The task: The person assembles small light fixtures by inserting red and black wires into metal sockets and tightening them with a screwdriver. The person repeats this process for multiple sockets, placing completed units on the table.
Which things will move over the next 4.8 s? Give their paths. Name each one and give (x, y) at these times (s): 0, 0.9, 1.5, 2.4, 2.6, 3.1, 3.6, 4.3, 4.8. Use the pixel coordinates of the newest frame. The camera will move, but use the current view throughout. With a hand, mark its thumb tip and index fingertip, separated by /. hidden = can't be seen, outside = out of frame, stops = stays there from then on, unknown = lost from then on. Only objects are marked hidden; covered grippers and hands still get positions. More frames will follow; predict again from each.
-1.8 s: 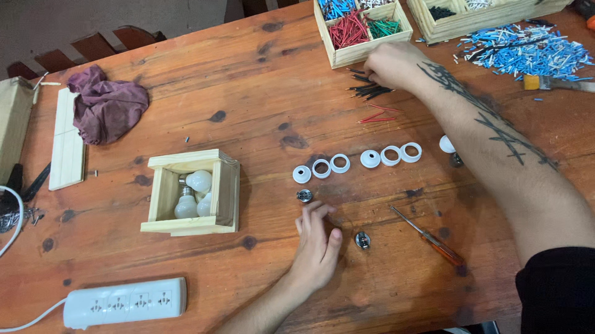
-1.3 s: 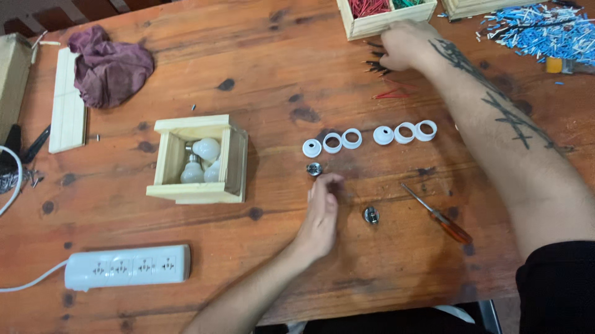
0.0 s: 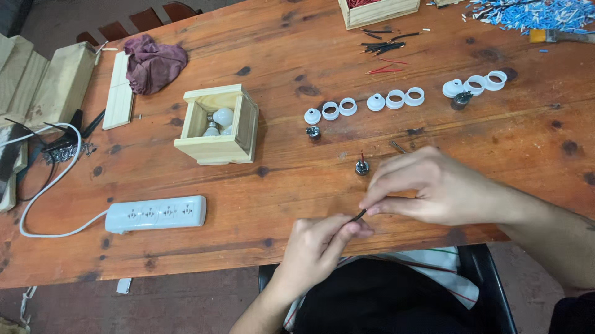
short black wire: (358, 216) (311, 211) (353, 216) (380, 150) (379, 148) (376, 150) (368, 155) (367, 155) (361, 161)
left hand: (356, 227)/(364, 222) (317, 215)/(328, 213) (346, 211)/(350, 210) (368, 183)/(358, 148) (369, 182)/(358, 147) (367, 183)/(357, 147) (368, 182)/(356, 144) stops
right hand: (369, 212)/(361, 209) (331, 233)/(325, 226) (352, 224)/(345, 218) (372, 158)/(371, 156) (374, 156)/(372, 154) (371, 157)/(371, 154) (366, 162)/(369, 160) (365, 165)/(365, 160) (364, 169)/(360, 160)

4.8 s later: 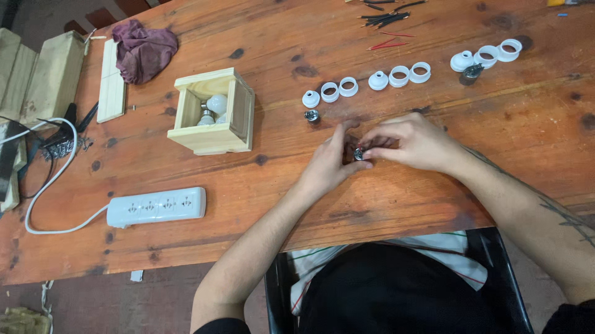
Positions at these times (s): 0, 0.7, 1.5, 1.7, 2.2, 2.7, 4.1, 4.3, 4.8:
orange-handled screwdriver: hidden (434, 150) (418, 162) (415, 163) (415, 163) (414, 163) (415, 160) (419, 158) (421, 159)
left hand: (370, 167)/(358, 124) (367, 165)/(358, 146) (368, 164)/(353, 153) (367, 164)/(353, 154) (366, 165)/(352, 154) (367, 165)/(352, 153) (365, 165)/(351, 156) (367, 165)/(352, 159) (364, 168)/(361, 150)
right hand: (367, 153)/(363, 144) (416, 163)/(448, 134) (417, 173)/(414, 154) (418, 173)/(413, 156) (417, 172)/(414, 155) (416, 172)/(413, 155) (417, 166)/(425, 155) (417, 169)/(429, 157) (411, 166)/(412, 151)

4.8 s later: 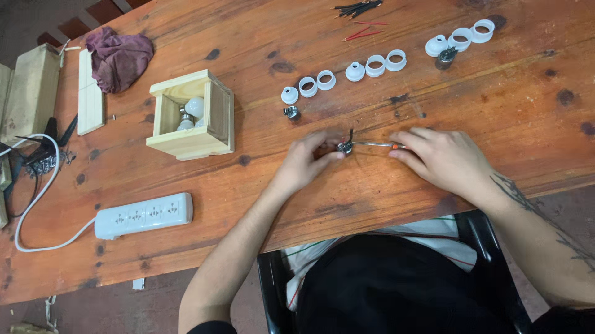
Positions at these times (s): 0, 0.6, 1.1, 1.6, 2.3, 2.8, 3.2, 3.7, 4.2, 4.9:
orange-handled screwdriver: (394, 146) (391, 155) (388, 153) (392, 152) (390, 152) (385, 159) (382, 158) (381, 155) (374, 160) (377, 161)
right hand: (394, 153)/(394, 138) (393, 164)/(389, 146) (413, 162)/(377, 150) (383, 156)/(368, 154) (385, 161)/(378, 154) (386, 164)/(374, 159) (379, 166)/(371, 160) (375, 157)/(363, 155) (376, 170)/(364, 161) (376, 171)/(363, 162)

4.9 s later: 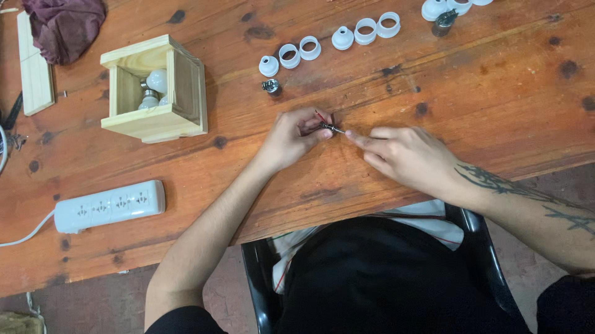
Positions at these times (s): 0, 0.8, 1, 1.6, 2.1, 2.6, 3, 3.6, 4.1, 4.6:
short black wire: (333, 119) (335, 121) (340, 119) (341, 116) (342, 110) (346, 102) (323, 112) (323, 126) stops
orange-handled screwdriver: (366, 140) (376, 143) (391, 129) (395, 111) (405, 114) (405, 114) (405, 114) (396, 128) (396, 114) (396, 114)
left hand: (331, 131)/(333, 119) (333, 134)/(335, 121) (338, 134)/(338, 117) (337, 133)/(332, 123) (347, 138)/(332, 125) (346, 142)/(332, 121) (350, 145)/(317, 125) (346, 151)/(330, 107) (344, 148)/(334, 127) (345, 147)/(329, 131)
right hand: (366, 151)/(351, 142) (366, 140)/(349, 133) (382, 136)/(364, 123) (396, 129)/(391, 110) (346, 133)/(347, 123) (334, 121)/(335, 119) (376, 127)/(405, 105) (399, 134)/(405, 120) (383, 120)/(401, 93) (330, 135)/(332, 126)

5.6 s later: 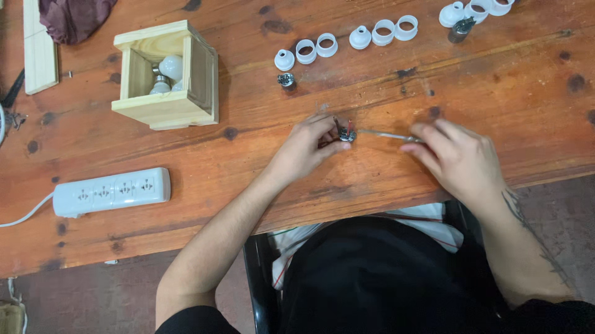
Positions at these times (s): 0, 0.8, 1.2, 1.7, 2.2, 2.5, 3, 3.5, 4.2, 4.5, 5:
metal socket with red wire: (346, 135) (344, 133) (345, 133) (345, 137) (345, 138) (344, 135) (342, 125) (347, 129) (332, 135) (333, 129) (335, 135)
short black wire: (337, 124) (337, 123) (336, 123) (335, 126) (334, 126) (331, 123) hidden hidden (319, 153) (324, 147) (332, 137)
orange-handled screwdriver: (409, 139) (401, 143) (395, 142) (395, 140) (392, 142) (397, 140) (416, 137) (401, 153) (401, 152) (398, 146) (389, 157)
left hand: (352, 147)/(347, 135) (351, 141)/(350, 134) (351, 140)/(348, 134) (351, 140)/(349, 129) (352, 140)/(351, 129) (352, 140)/(351, 129) (357, 142)/(339, 119) (364, 143)/(350, 121) (358, 152)/(350, 119) (358, 146)/(342, 115) (350, 153)/(340, 126)
right hand: (407, 144)/(415, 124) (393, 152)/(397, 133) (391, 145)/(380, 128) (399, 149)/(394, 139) (387, 151)/(376, 144) (388, 143)/(371, 140) (409, 131)/(393, 136) (393, 161)/(388, 150) (392, 156)/(386, 147) (393, 150)/(387, 143) (383, 163)/(377, 156)

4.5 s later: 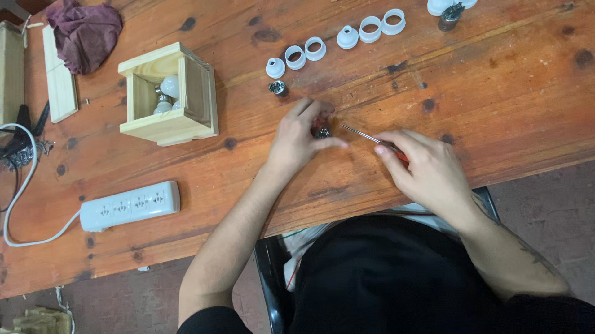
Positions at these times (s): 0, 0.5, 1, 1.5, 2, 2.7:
short black wire: (314, 150) (322, 140) (330, 130) hidden hidden (330, 128)
orange-handled screwdriver: (383, 144) (374, 156) (373, 153) (370, 149) stops
left hand: (348, 146)/(330, 117) (340, 154)/(329, 128) (339, 153)/(325, 130) (329, 139)/(326, 125) stops
right hand: (380, 148)/(374, 141) (370, 161)/(365, 155) (370, 157)/(365, 152) (371, 157)/(366, 150) (376, 152)/(358, 145) (363, 152)/(347, 143)

